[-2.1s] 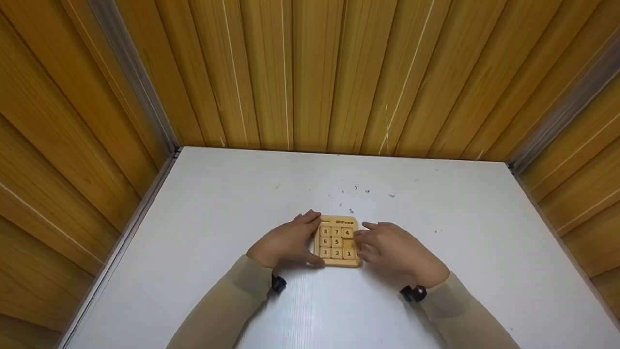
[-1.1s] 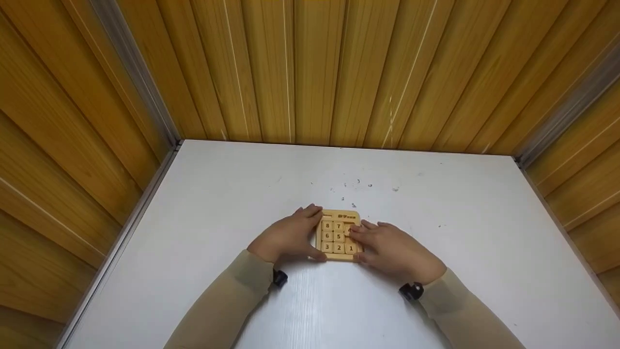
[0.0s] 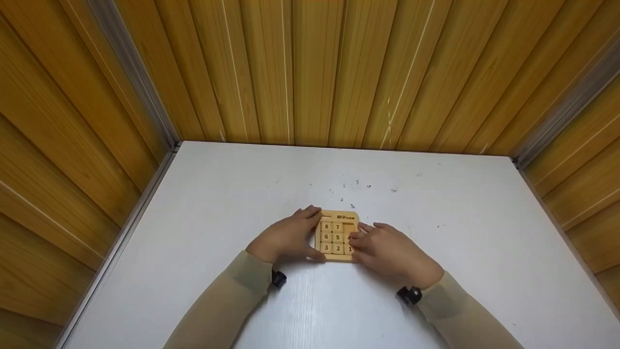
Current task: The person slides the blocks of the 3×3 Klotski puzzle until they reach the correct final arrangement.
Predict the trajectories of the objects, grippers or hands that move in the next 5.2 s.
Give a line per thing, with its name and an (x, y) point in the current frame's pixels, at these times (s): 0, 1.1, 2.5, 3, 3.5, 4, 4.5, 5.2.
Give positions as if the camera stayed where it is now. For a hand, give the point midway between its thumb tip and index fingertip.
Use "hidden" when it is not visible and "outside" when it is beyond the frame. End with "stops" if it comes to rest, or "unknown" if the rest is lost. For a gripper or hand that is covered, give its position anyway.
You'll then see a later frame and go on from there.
right hand: (356, 252) (344, 243) (352, 239) (352, 235) (333, 238) (336, 240) (338, 238) (347, 240)

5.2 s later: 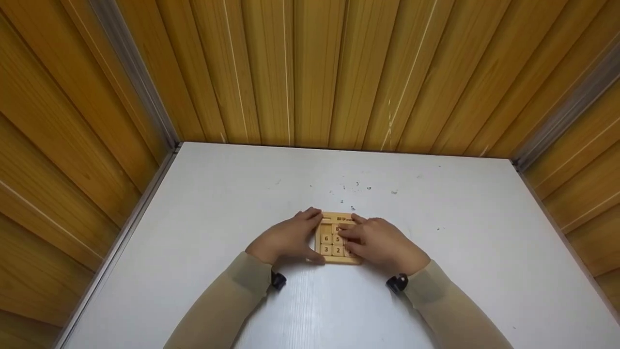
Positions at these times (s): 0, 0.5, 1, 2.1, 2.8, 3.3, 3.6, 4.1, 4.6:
right hand: (347, 242) (350, 241) (338, 248) stops

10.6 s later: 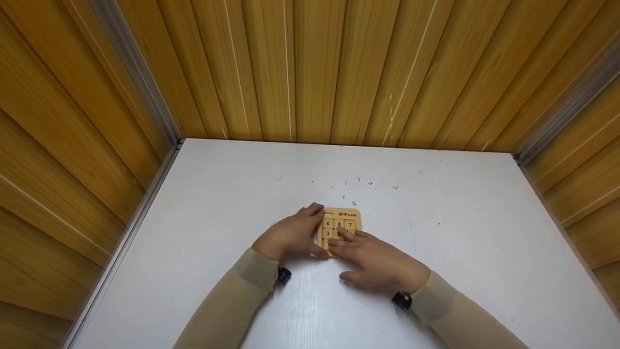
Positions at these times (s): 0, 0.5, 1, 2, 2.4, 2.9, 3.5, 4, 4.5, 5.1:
right hand: (340, 265) (340, 264) (354, 256) (367, 264) (364, 269) (357, 270) (352, 269) (352, 268) (357, 256) (361, 255)

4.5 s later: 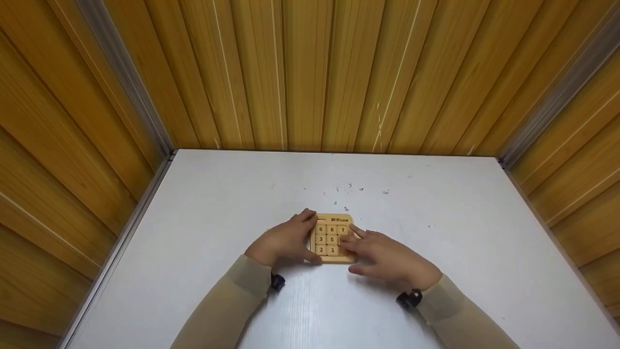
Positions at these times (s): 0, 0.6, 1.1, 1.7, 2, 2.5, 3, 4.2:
right hand: (349, 260) (354, 259) (355, 262) (355, 265) (356, 267) (352, 244) (352, 246) (353, 254)

